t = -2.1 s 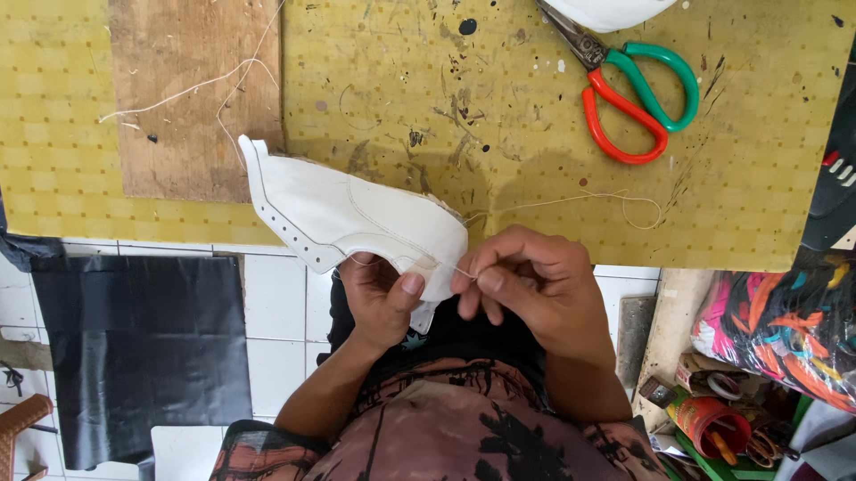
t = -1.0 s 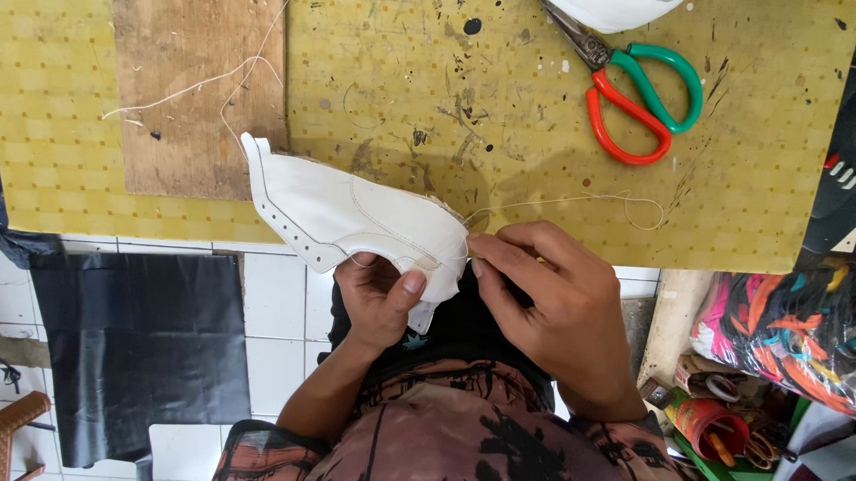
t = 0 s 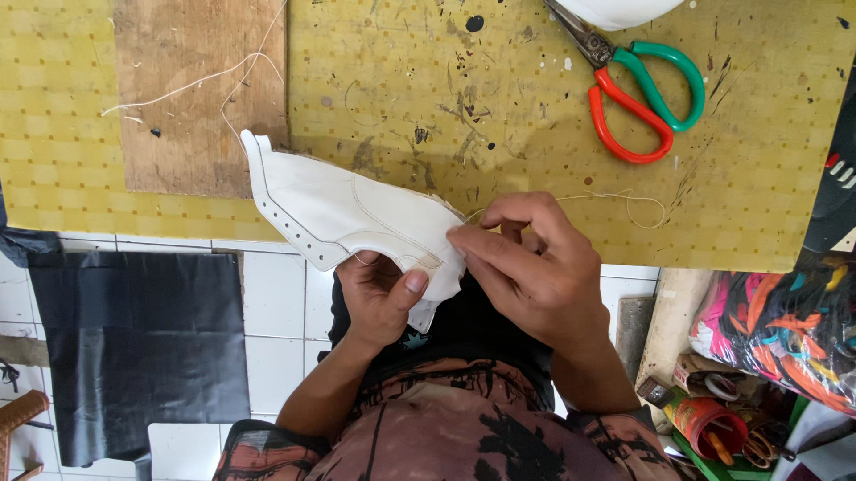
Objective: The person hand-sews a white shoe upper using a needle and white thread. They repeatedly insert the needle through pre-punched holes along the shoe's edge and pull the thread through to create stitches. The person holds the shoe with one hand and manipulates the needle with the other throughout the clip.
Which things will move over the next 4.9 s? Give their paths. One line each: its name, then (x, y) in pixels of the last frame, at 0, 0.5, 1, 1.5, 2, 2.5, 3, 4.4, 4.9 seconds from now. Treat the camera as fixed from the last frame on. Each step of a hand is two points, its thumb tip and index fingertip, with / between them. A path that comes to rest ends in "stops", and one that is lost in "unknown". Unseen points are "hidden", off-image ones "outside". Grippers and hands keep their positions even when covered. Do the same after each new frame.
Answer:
white shoe upper: (358, 214) (360, 213) (360, 213) (359, 211) (358, 221) (363, 221) (358, 213) (367, 208) (343, 243)
white thread: (575, 198) (557, 199) (558, 200) (556, 199) (556, 200) (599, 206) (385, 273) (566, 189) (561, 211)
sewing needle with dark handle (awl): (512, 270) (534, 278) hidden hidden hidden (546, 274) (724, 268) (515, 293) (498, 311)
left hand: (422, 278)/(411, 250) (425, 276)/(411, 260) (421, 275)/(400, 264) (427, 275)/(420, 262) (434, 281)/(418, 275) (440, 292)/(398, 305) (418, 287)/(379, 309) (413, 293)/(403, 257) (411, 304)/(413, 289)
right hand: (465, 242)/(459, 238) (503, 292)/(502, 300) (489, 275)/(479, 282) (484, 286)/(480, 293) (474, 243)/(463, 206) (484, 298)/(523, 256) (784, 224)/(822, 206) (466, 286)/(468, 292) (444, 302)/(445, 307)

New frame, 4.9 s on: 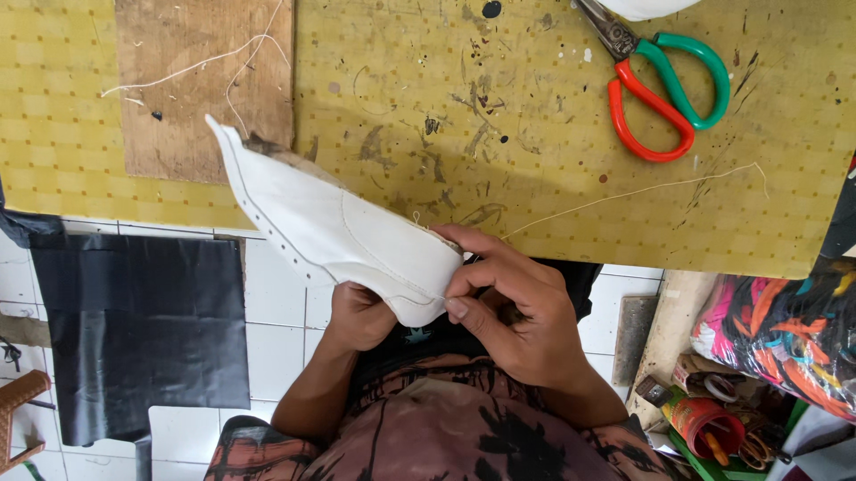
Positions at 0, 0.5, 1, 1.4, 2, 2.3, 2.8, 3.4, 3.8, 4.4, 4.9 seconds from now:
white shoe upper: (345, 235) (339, 240) (344, 230) (364, 215) (361, 216) (358, 217) (353, 221) (352, 221) (351, 230) (365, 205) (365, 198)
white thread: (575, 208) (565, 213) (582, 208) (596, 202) (570, 202) (569, 201) (569, 202) (572, 200) stops
sewing needle with dark handle (awl): (506, 310) (498, 316) (507, 305) (478, 294) (444, 281) (443, 281) (445, 281) (453, 281) (475, 282) (486, 268) (489, 261)
left hand: (414, 298)/(416, 283) (411, 299)/(412, 288) (416, 303)/(413, 271) (435, 305)/(415, 281) (435, 304)/(418, 284) (437, 304)/(420, 287) (440, 307)/(421, 284) (449, 309)/(420, 290) (474, 306)/(451, 294) (448, 297)/(450, 283) (388, 276)/(411, 265)
right hand: (450, 300)/(450, 304) (444, 305)/(446, 303) (451, 287)/(454, 287) (544, 264)/(510, 230) (474, 308)/(455, 286) (471, 301)/(456, 282) (475, 298)/(458, 283) (486, 300)/(464, 282) (501, 300)/(479, 283) (503, 281)/(493, 279) (511, 275)/(509, 274)

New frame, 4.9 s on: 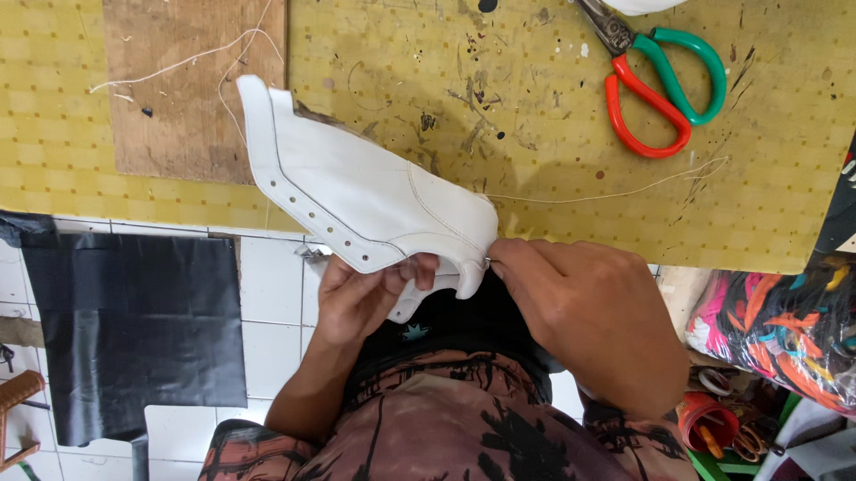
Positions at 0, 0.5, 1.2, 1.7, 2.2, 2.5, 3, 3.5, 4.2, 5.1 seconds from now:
white shoe upper: (361, 198) (352, 226) (353, 221) (359, 203) (362, 199) (363, 200) (372, 193) (368, 194) (365, 192) (350, 239)
white thread: (575, 199) (578, 200) (571, 200) (561, 199) (563, 201) (561, 200) (573, 201) (573, 199) (629, 221) (588, 232)
sewing needle with dark handle (awl): (487, 261) (476, 259) hidden hidden hidden (527, 279) (489, 242) hidden hidden hidden
left hand: (385, 275)/(408, 265) (442, 279)/(447, 270) (445, 288)/(437, 254) (441, 276)/(426, 264) (446, 275)/(438, 248) (442, 277)/(429, 238) (443, 267)/(429, 268) (450, 281)/(396, 287) (432, 286)/(395, 261) (431, 283)/(438, 256)
right hand: (508, 274)/(507, 273) (493, 273)/(491, 273) (469, 268)/(454, 259) (502, 286)/(494, 289) (514, 276)/(503, 281) (494, 265)/(491, 269) (488, 253)/(506, 206) (500, 238)/(502, 211) (525, 255)/(519, 231) (476, 260)/(468, 272)

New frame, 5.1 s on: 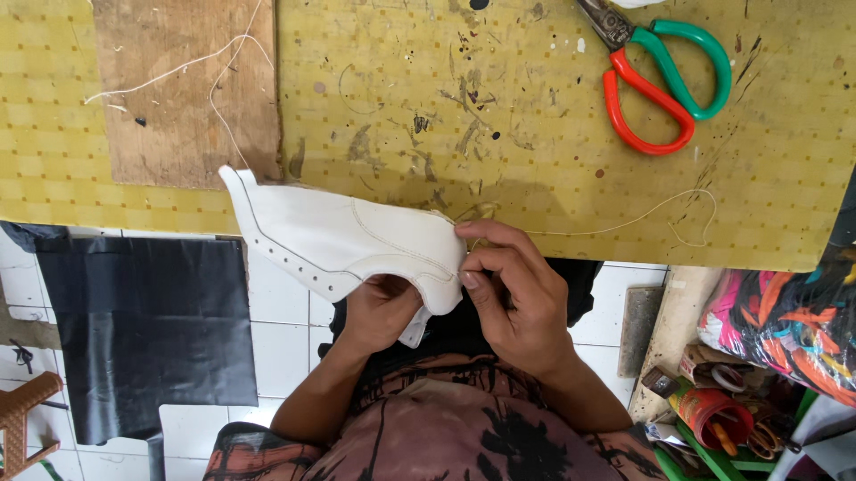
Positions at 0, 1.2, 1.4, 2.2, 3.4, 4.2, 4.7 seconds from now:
white shoe upper: (348, 242) (361, 202) (360, 202) (361, 198) (348, 227) (353, 205) (361, 224)
white thread: (588, 232) (646, 210) (628, 220) (583, 234) stops
sewing needle with dark handle (awl): hidden (566, 246) (538, 238) (445, 277) (469, 284) (477, 284) (480, 268)
left hand: (430, 285)/(436, 258) (435, 309)/(415, 286) (435, 307)/(418, 281) (438, 302)/(425, 277) (464, 303)/(446, 302) (468, 301)/(457, 295) (414, 285)/(422, 280)
right hand: (470, 264)/(462, 277) (532, 210)/(537, 212) (517, 209)/(523, 186) (472, 296)/(455, 278) (492, 299)/(475, 287) (493, 288)/(487, 291) (497, 278)/(492, 278)

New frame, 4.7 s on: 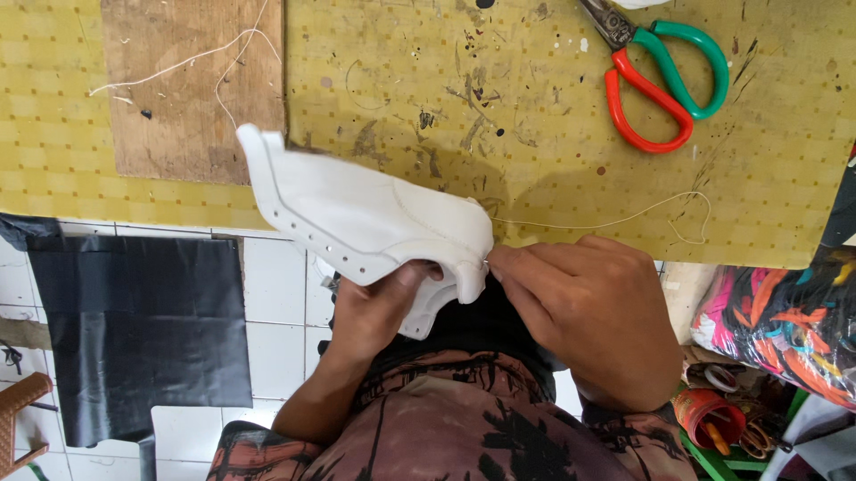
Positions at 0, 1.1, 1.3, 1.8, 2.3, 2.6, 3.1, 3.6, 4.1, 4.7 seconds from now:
white shoe upper: (366, 219) (377, 186) (376, 184) (378, 165) (388, 160) (389, 161) (397, 159) (398, 158) (411, 173) (394, 156)
white thread: (588, 227) (587, 228) (588, 227) (584, 228) (585, 228) (587, 228) (589, 229) (620, 224) (573, 191) (501, 277)
sewing needle with dark handle (awl): (486, 262) (425, 255) (416, 254) (533, 293) (522, 308) (512, 283) (496, 242) (536, 282) (520, 306) hidden
left hand: (418, 280)/(426, 275) (437, 260)/(436, 267) (450, 295)/(423, 281) (452, 270)/(431, 264) (457, 266)/(427, 268) (455, 269)/(422, 268) (456, 264)/(451, 248) (472, 289)/(407, 287) (473, 296)/(411, 293) (466, 275)/(451, 270)
right hand: (502, 272)/(498, 272) (485, 259)/(487, 263) (488, 259)/(480, 250) (512, 262)/(507, 271) (508, 275)/(500, 285) (496, 277)/(492, 279) (501, 262)/(497, 251) (490, 267)/(492, 266) (526, 286)/(537, 281) (520, 293)/(519, 292)

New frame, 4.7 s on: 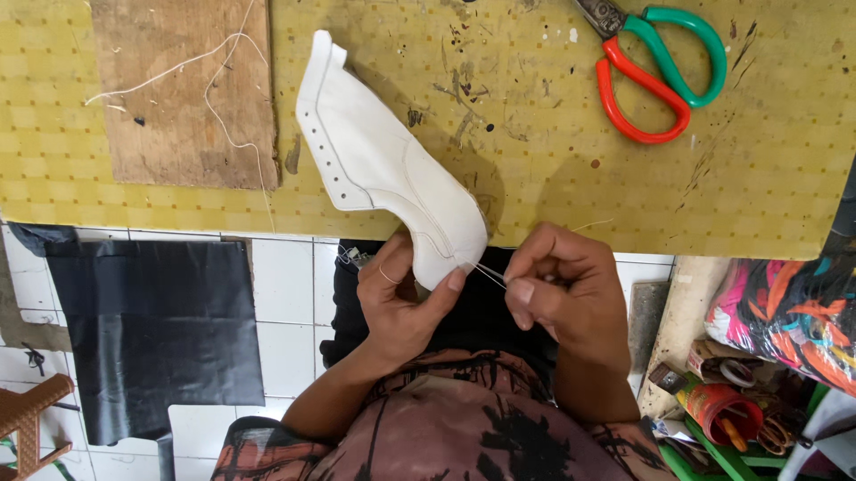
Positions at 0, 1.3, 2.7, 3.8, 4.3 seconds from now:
white shoe upper: (383, 156) (378, 156) (387, 158) (369, 199) (370, 199)
white thread: (492, 275) (591, 225) (651, 233) (649, 235) (656, 234)
left hand: (458, 274)/(443, 269) (461, 267)/(443, 258) (434, 273)/(451, 254) (445, 261)/(439, 285) (448, 313)/(442, 276)
right hand: (511, 292)/(511, 290) (475, 247)/(473, 247) (475, 259)/(481, 242) (472, 266)/(471, 274) (471, 259)/(470, 264)

